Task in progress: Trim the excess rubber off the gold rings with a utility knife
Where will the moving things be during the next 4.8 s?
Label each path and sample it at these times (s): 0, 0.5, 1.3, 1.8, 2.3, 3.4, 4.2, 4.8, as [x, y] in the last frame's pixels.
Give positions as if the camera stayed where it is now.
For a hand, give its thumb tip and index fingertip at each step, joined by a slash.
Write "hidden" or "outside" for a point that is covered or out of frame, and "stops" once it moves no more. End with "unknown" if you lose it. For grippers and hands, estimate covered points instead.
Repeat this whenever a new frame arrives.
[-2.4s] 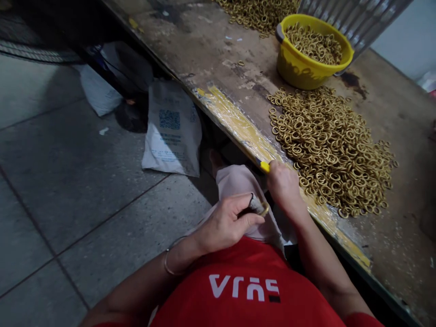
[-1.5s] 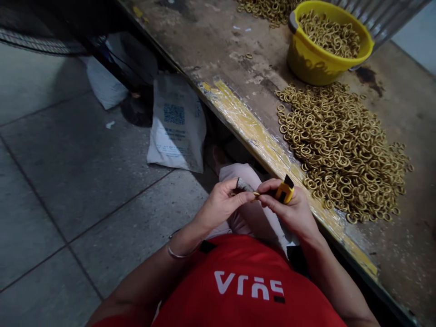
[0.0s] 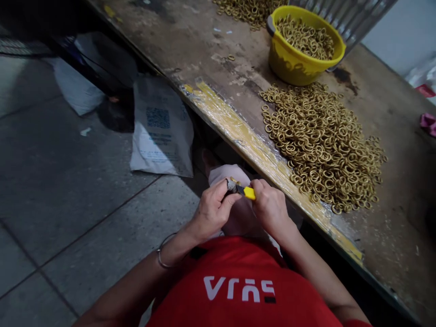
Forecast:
yellow utility knife: [249, 193] [279, 143] [282, 159] [266, 187] [255, 185] [280, 157] [290, 160] [281, 169]
gold ring: [236, 183] [248, 189] [231, 190] hidden hidden hidden hidden hidden
gold ring: hidden hidden [257, 165] [250, 182] [242, 174] hidden hidden hidden
gold ring: hidden hidden hidden hidden hidden [261, 160] [272, 161] [260, 170]
left hand: [241, 196]/[238, 203] [250, 194]/[245, 194] [247, 175]/[243, 178] [253, 185]/[249, 189] [244, 184]/[242, 189] [258, 169]/[255, 167] [272, 166]/[269, 165] [265, 174]/[258, 180]
right hand: [255, 189]/[252, 189] [284, 147]/[283, 146] [264, 162]/[261, 167] [263, 187]/[253, 183] [260, 182]/[258, 182] [263, 155]/[267, 162] [277, 153]/[279, 166] [265, 169]/[262, 172]

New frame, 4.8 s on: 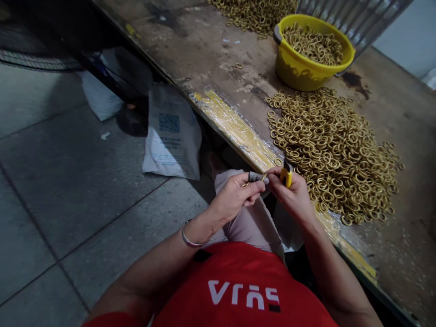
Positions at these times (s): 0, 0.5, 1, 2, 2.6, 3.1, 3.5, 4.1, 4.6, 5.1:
yellow utility knife: [287, 177] [272, 193] [264, 183] [278, 193] [278, 195] [276, 199] stops
gold ring: [264, 178] [262, 182] [254, 186] hidden hidden hidden hidden hidden hidden hidden
left hand: [269, 183]/[262, 188] [263, 190]/[263, 189] [259, 195]/[255, 201] [247, 206]/[248, 197] [255, 212]/[250, 207] [250, 206]/[248, 206] [251, 209]/[247, 207] [249, 200]/[246, 202] [248, 203]/[244, 208] [249, 204]/[245, 209]
right hand: [270, 177]/[266, 179] [278, 194]/[270, 190] [274, 182]/[270, 181] [257, 194]/[254, 192] [256, 196]/[257, 193] [258, 198]/[253, 194] [251, 202]/[249, 202] [254, 199]/[251, 193] [249, 207]/[253, 208] [255, 198]/[255, 204]

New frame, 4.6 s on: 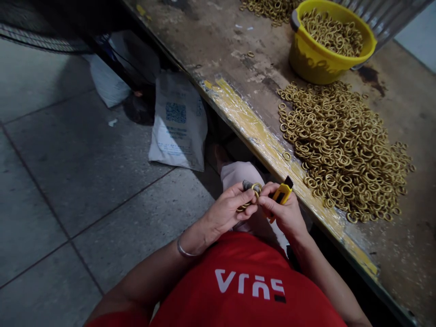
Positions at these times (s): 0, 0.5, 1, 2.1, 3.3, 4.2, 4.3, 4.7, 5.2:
yellow utility knife: [283, 193] [284, 192] [267, 209] [269, 200] [269, 199] [280, 189] [283, 190] [288, 194] [276, 203]
left hand: [259, 192]/[253, 198] [260, 193]/[254, 199] [256, 192]/[250, 195] [255, 190]/[246, 194] [256, 192]/[253, 195] [255, 206]/[253, 204] [256, 206]/[253, 204] [257, 198]/[255, 192] [263, 200]/[258, 200]
right hand: [259, 197]/[262, 199] [265, 189]/[264, 195] [269, 205]/[259, 199] [273, 202]/[262, 194] [272, 198]/[262, 192] [265, 187]/[258, 190] [262, 193]/[257, 192] [262, 198]/[262, 193] [273, 199]/[265, 197]

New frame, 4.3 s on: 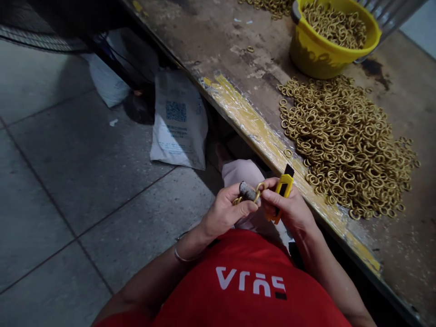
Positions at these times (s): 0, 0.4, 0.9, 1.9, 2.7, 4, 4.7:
yellow utility knife: [284, 187] [289, 191] [277, 200] [317, 186] [321, 199] [288, 157] [295, 188]
gold ring: hidden hidden hidden hidden [296, 199] [266, 188] hidden
gold ring: [288, 153] [288, 153] [288, 153] [288, 153] [288, 153] hidden [271, 183]
left hand: [257, 204]/[253, 202] [258, 196]/[255, 190] [264, 197]/[259, 198] [295, 232]/[296, 226] [300, 204]/[291, 202] [271, 187]/[269, 187] [280, 189]/[273, 190]
right hand: [263, 191]/[258, 190] [263, 195]/[262, 191] [274, 197]/[266, 195] [318, 186]/[314, 186] [302, 196]/[296, 196] [285, 161]/[282, 164] [279, 185]/[275, 190]

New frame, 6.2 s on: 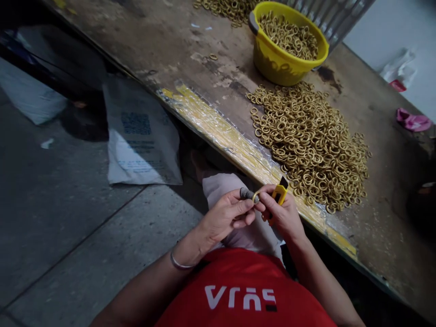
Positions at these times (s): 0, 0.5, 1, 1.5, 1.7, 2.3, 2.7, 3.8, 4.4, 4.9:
yellow utility knife: [279, 194] [269, 209] [269, 212] [290, 187] [288, 186] [283, 198] [270, 211] [299, 191] [300, 192] [294, 198]
gold ring: [257, 198] [260, 202] [266, 204] [261, 203] [260, 203] hidden hidden hidden hidden hidden
small bunch of gold rings: hidden hidden hidden hidden hidden hidden hidden hidden [273, 189] [270, 199]
left hand: [256, 202]/[256, 204] [262, 205]/[257, 211] [266, 211]/[258, 218] [262, 204]/[253, 210] [262, 200]/[262, 203] [260, 205]/[258, 207] [262, 204]/[255, 209] [266, 200]/[263, 203] [272, 190]/[264, 188] [275, 201]/[267, 206]
right hand: [260, 192]/[257, 199] [273, 210]/[262, 204] [274, 212]/[263, 206] [294, 193]/[289, 189] [294, 192]/[290, 191] [271, 193]/[273, 204] [274, 214]/[267, 210] [298, 192]/[296, 195] [282, 189]/[279, 191] [274, 196]/[268, 197]

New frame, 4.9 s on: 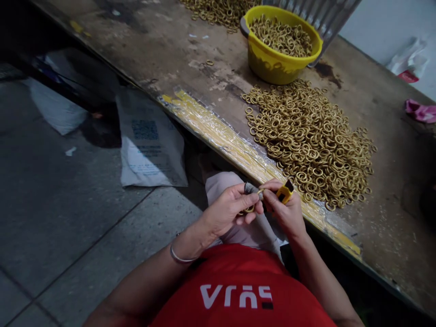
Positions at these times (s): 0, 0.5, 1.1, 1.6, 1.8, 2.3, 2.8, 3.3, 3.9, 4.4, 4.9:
yellow utility knife: [285, 193] [268, 201] [262, 178] [273, 190] [272, 196] [270, 208] [258, 210] [255, 209] [272, 200] [269, 205] [275, 210]
small bunch of gold rings: [260, 193] [258, 190] [245, 195] [245, 199] [244, 204] [242, 203] [241, 201] [243, 201] [241, 207] [245, 208] [246, 208]
left hand: [263, 195]/[257, 201] [258, 197]/[255, 204] [241, 203]/[240, 206] [238, 203]/[243, 196] [242, 202]/[243, 205] [243, 205]/[240, 211] [238, 206]/[240, 205] [236, 207]/[242, 205] [237, 210]/[242, 208] [241, 210]/[242, 206] [240, 208]/[242, 211]
right hand: [265, 191]/[259, 192] [273, 200]/[264, 195] [247, 179]/[250, 191] [251, 195]/[249, 194] [249, 203]/[249, 197] [262, 206]/[255, 202] [263, 210]/[253, 204] [261, 210]/[251, 204] [252, 202]/[248, 207] [245, 214]/[247, 213] [251, 210]/[247, 209]

